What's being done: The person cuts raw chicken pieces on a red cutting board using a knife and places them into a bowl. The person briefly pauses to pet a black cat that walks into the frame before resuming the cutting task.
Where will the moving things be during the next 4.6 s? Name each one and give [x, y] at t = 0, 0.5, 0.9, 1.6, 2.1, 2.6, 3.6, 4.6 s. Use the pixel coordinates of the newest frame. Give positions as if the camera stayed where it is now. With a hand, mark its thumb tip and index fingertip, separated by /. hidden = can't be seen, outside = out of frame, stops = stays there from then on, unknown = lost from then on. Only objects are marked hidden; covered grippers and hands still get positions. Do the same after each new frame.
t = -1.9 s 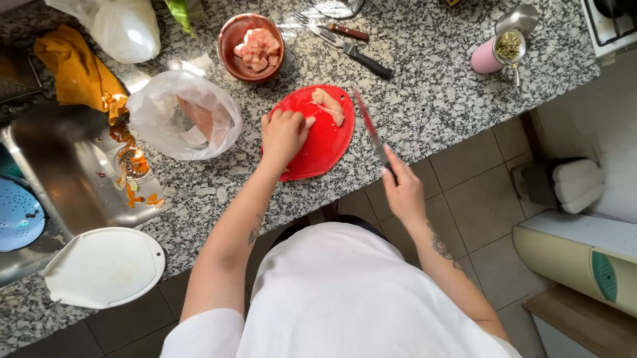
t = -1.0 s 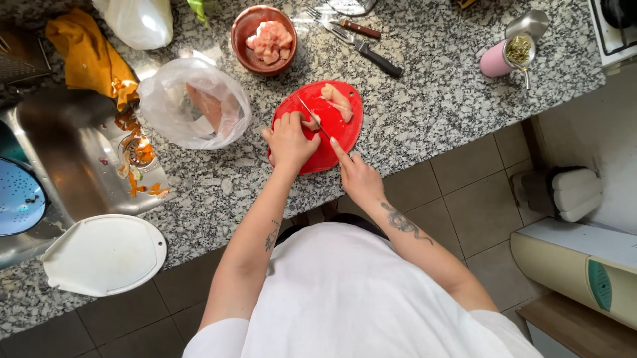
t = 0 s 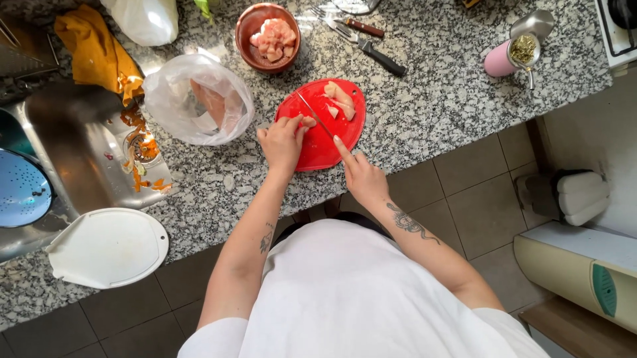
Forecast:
black-handled kitchen knife: [325, 126] [313, 129] [326, 137] [341, 142] [308, 61] [424, 104] [337, 144] [335, 140]
short raw chicken strip: [310, 121] [309, 120] [306, 118] [312, 115] [269, 43] hidden hidden hidden
raw chicken strip: [345, 109] [345, 109] [345, 109] [345, 109] [347, 109] [350, 109] [325, 131] [309, 124]
left hand: [303, 127]/[300, 118] [305, 127]/[303, 121] [301, 123]/[296, 121] [308, 122]/[303, 107] [269, 63]/[263, 32] [340, 111]/[346, 103] [321, 136]/[319, 128] [310, 125]/[306, 120]
right hand: [346, 165]/[334, 140] [332, 165]/[321, 140] [346, 173]/[334, 149] [356, 161]/[350, 140] [337, 96]/[325, 71] [431, 149]/[433, 125] [360, 183]/[347, 159] [356, 181]/[345, 156]

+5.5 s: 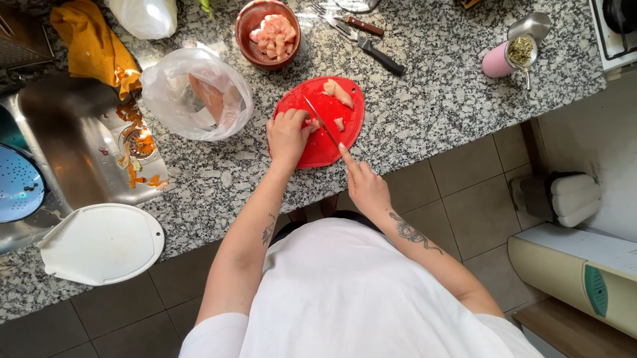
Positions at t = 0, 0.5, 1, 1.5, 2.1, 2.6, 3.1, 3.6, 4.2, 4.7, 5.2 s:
black-handled kitchen knife: [330, 132] [314, 119] [322, 121] [359, 148] [295, 43] [375, 103] [410, 122] [379, 143] [375, 135] [338, 123] [337, 117]
raw chicken strip: [314, 124] [309, 123] [314, 121] [318, 118] [267, 29] hidden hidden hidden hidden hidden hidden
long pale raw chicken strip: [338, 92] [338, 92] [338, 92] [338, 92] [338, 92] [338, 92] [338, 92] [338, 92] [328, 112] stops
left hand: [313, 130]/[307, 119] [311, 127]/[309, 122] [310, 132]/[307, 128] [319, 125]/[316, 116] [260, 43]/[266, 28] [285, 95]/[279, 92] [324, 75]/[330, 63] [307, 126]/[309, 120] [317, 123]/[317, 117] [325, 121]/[325, 118] [318, 126]/[318, 114]
right hand: [349, 174]/[339, 147] [331, 158]/[322, 133] [338, 158]/[330, 133] [376, 170]/[372, 150] [317, 79]/[311, 53] [389, 143]/[387, 119] [412, 163]/[417, 142] [383, 171]/[382, 150] [377, 162]/[376, 141] [352, 161]/[345, 137] [355, 157]/[346, 134]

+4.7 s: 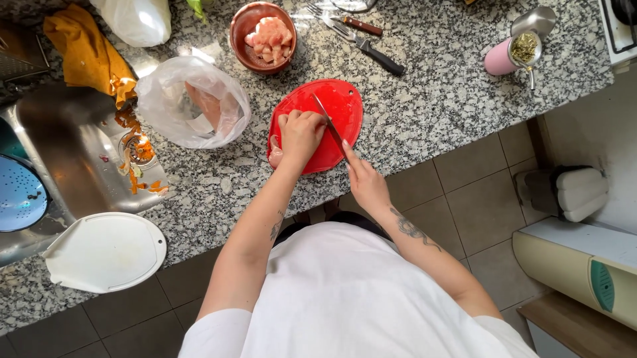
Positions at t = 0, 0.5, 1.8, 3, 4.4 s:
black-handled kitchen knife: [334, 130] [334, 124] [306, 116] [323, 141] [305, 148]
long pale raw chicken strip: [323, 121] [325, 122] [310, 122] [329, 112] [329, 112]
left hand: [322, 126]/[322, 123] [315, 132]/[315, 120] [308, 132]/[307, 127] [302, 131]/[300, 128] [291, 140]/[288, 136]
right hand: [350, 168]/[342, 144] [353, 164]/[344, 141] [326, 153]/[317, 130] [344, 179]/[333, 155] [330, 185]/[317, 161]

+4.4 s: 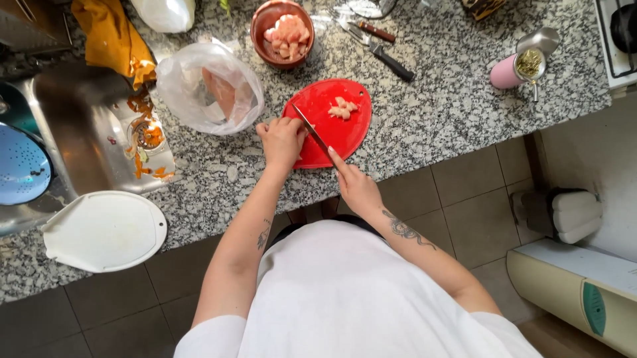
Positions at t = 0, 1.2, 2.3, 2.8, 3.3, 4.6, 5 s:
black-handled kitchen knife: [317, 137] [337, 121] [325, 45] [357, 88] [378, 123] [343, 123] [336, 112]
long pale raw chicken strip: [342, 107] [342, 107] [298, 32] hidden hidden hidden hidden
thick pink raw chicken piece: [287, 143] [287, 143] [287, 143] [287, 143] [302, 147] [330, 119] [331, 121]
left hand: [302, 132]/[300, 128] [310, 132]/[306, 129] [301, 47]/[293, 20] [282, 127]/[281, 118] [300, 141]/[301, 133] [330, 125]/[328, 114] [329, 125]/[328, 115]
right hand: [339, 176]/[328, 150] [356, 160]/[345, 136] [345, 79]/[340, 57] [381, 124]/[370, 103] [388, 164]/[388, 142] [360, 156]/[352, 131] [350, 153]/[343, 128]

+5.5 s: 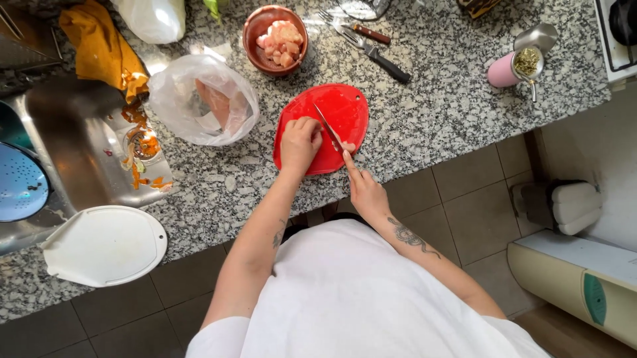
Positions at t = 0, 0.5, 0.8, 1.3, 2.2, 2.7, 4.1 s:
black-handled kitchen knife: [336, 138] [355, 125] [363, 134] [350, 141] [340, 143] [337, 144] [334, 130]
thick pink raw chicken piece: [338, 144] [333, 129] [337, 130] [333, 127] [332, 124] [331, 125] [334, 130]
left hand: [317, 134]/[318, 127] [308, 136]/[306, 127] [324, 130]/[329, 124] [321, 137]/[319, 131] [316, 131]/[315, 125] [317, 132]/[315, 127] [295, 129]/[294, 129]
right hand: [352, 179]/[344, 154] [367, 161]/[362, 136] [375, 168]/[372, 144] [368, 177]/[361, 156] [361, 178]/[352, 156] [356, 179]/[347, 155] [355, 170]/[345, 147]

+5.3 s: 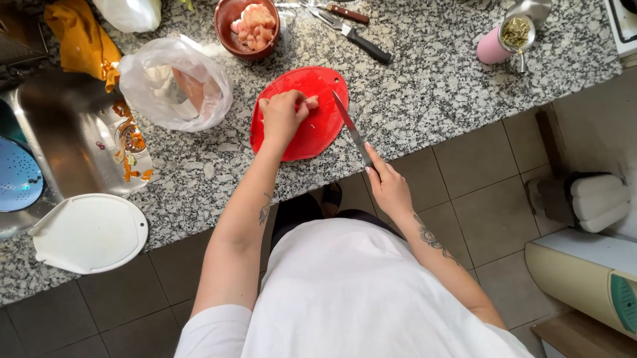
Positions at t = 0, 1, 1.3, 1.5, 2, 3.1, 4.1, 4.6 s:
black-handled kitchen knife: [355, 134] [310, 101] [322, 113] [311, 102] [314, 115] [310, 95] [318, 103] [334, 114]
thick pink raw chicken piece: [310, 103] [312, 105] [314, 108] [308, 108] [310, 111] [307, 120] [312, 117] [309, 105]
left hand: [304, 105]/[303, 101] [310, 115]/[309, 107] [308, 115]/[309, 109] [304, 117]/[303, 111] [303, 115]/[301, 110] [306, 125]/[300, 108] [304, 120]/[297, 112] [306, 118]/[304, 107]
right hand: [368, 169]/[364, 144] [332, 138]/[320, 114] [346, 150]/[333, 126] [337, 141]/[323, 118] [338, 153]/[324, 129] [332, 133]/[321, 110] [341, 137]/[330, 113] [358, 134]/[348, 117]

